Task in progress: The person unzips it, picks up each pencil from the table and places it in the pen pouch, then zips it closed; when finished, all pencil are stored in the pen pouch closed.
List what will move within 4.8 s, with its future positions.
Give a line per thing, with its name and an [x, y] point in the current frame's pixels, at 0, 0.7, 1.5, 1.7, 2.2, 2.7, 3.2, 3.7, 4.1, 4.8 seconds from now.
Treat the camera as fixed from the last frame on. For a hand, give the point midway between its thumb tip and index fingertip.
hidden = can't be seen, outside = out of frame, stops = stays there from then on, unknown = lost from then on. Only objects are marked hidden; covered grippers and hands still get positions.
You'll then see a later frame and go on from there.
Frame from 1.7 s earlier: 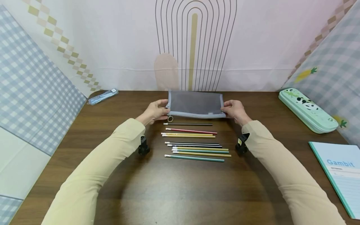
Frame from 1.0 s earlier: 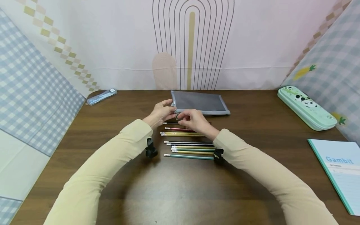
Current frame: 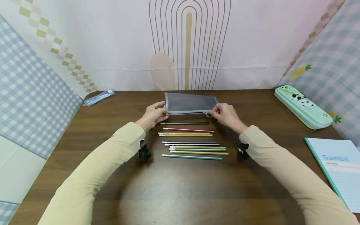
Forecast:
gray mesh zipper pouch: [191, 104] [188, 104] [195, 108] [196, 108] [198, 106] [205, 109] [215, 114] [229, 117] [228, 116] [227, 119]
dark olive pencil: [185, 123] [185, 123] [185, 123] [185, 123] [185, 123] [185, 123] [185, 123] [185, 123] [186, 121] [216, 120]
left hand: [169, 107] [163, 107] [169, 107] [169, 107] [181, 111] [199, 113] [210, 115] [185, 117] [179, 123] [217, 120]
right hand: [213, 114] [230, 114] [224, 107] [224, 108] [225, 111] unknown

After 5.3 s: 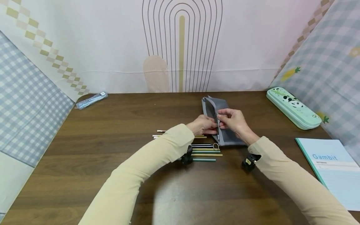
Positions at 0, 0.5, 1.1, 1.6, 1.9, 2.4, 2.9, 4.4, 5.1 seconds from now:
red pencil: [163, 131] [163, 131] [181, 129] [207, 121] [214, 122] hidden hidden hidden hidden
yellow pencil: [181, 135] [181, 135] [181, 135] [181, 135] [181, 135] [181, 135] [181, 135] [218, 125] hidden
left hand: [219, 124] [196, 123] [179, 129] [207, 122] [216, 120] [214, 120] [179, 132] [219, 121] [183, 133]
right hand: [219, 114] [226, 113] [227, 114] [222, 113] [219, 114] [221, 114] [224, 114] [220, 115] [224, 115]

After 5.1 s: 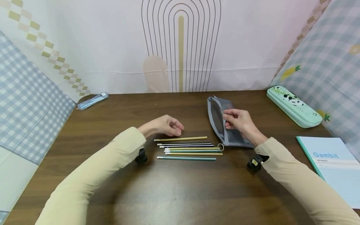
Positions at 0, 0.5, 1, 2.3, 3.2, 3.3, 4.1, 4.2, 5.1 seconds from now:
yellow pencil: [181, 139] [180, 137] [203, 124] hidden hidden hidden hidden hidden hidden
black pencil: [184, 144] [184, 144] [184, 144] [184, 144] [180, 138] [181, 134] [218, 126] [218, 127] hidden
left hand: [184, 132] [178, 138] [204, 124] [192, 135] [181, 136] [181, 134] [218, 119] [217, 119] [182, 145]

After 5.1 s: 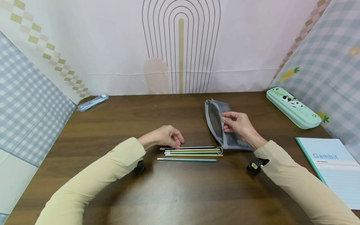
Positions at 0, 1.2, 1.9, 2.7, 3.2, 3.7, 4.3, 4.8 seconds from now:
black pencil: [187, 148] [216, 126] hidden hidden hidden hidden hidden hidden
yellow pencil: [192, 150] [192, 150] [192, 150] [187, 136] [207, 126] [216, 127] hidden hidden
left hand: [182, 146] [217, 124] [192, 145] [185, 138] [207, 126] [217, 124] [199, 136] [188, 151]

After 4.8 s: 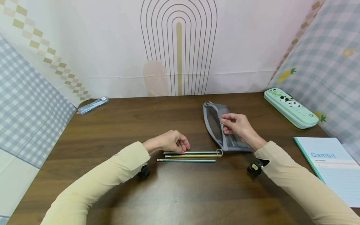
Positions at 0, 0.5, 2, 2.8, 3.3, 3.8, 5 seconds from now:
teal green pencil: [191, 153] [188, 132] hidden hidden hidden hidden hidden
yellow pencil: [193, 156] [193, 156] [193, 156] [185, 143] [210, 128] [216, 129] hidden
left hand: [187, 152] [188, 136] [191, 154] [182, 145] [212, 127] [218, 130] [181, 159]

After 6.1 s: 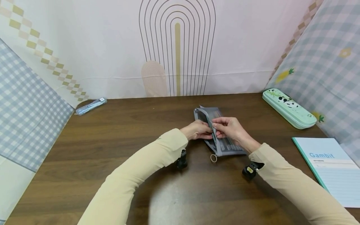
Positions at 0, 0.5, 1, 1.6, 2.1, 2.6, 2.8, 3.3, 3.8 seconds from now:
gray mesh zipper pouch: [216, 131] [218, 132] [216, 133] [211, 133] [203, 124] [195, 122] [194, 122] [190, 119] [190, 119]
left hand: [216, 130] [205, 126] [187, 115] [187, 124] [179, 123] [172, 123] [171, 123] [166, 121] [163, 114]
right hand: [214, 123] [215, 123] [215, 129] [212, 134] [225, 125] [227, 125] [224, 123] [218, 123] [218, 123]

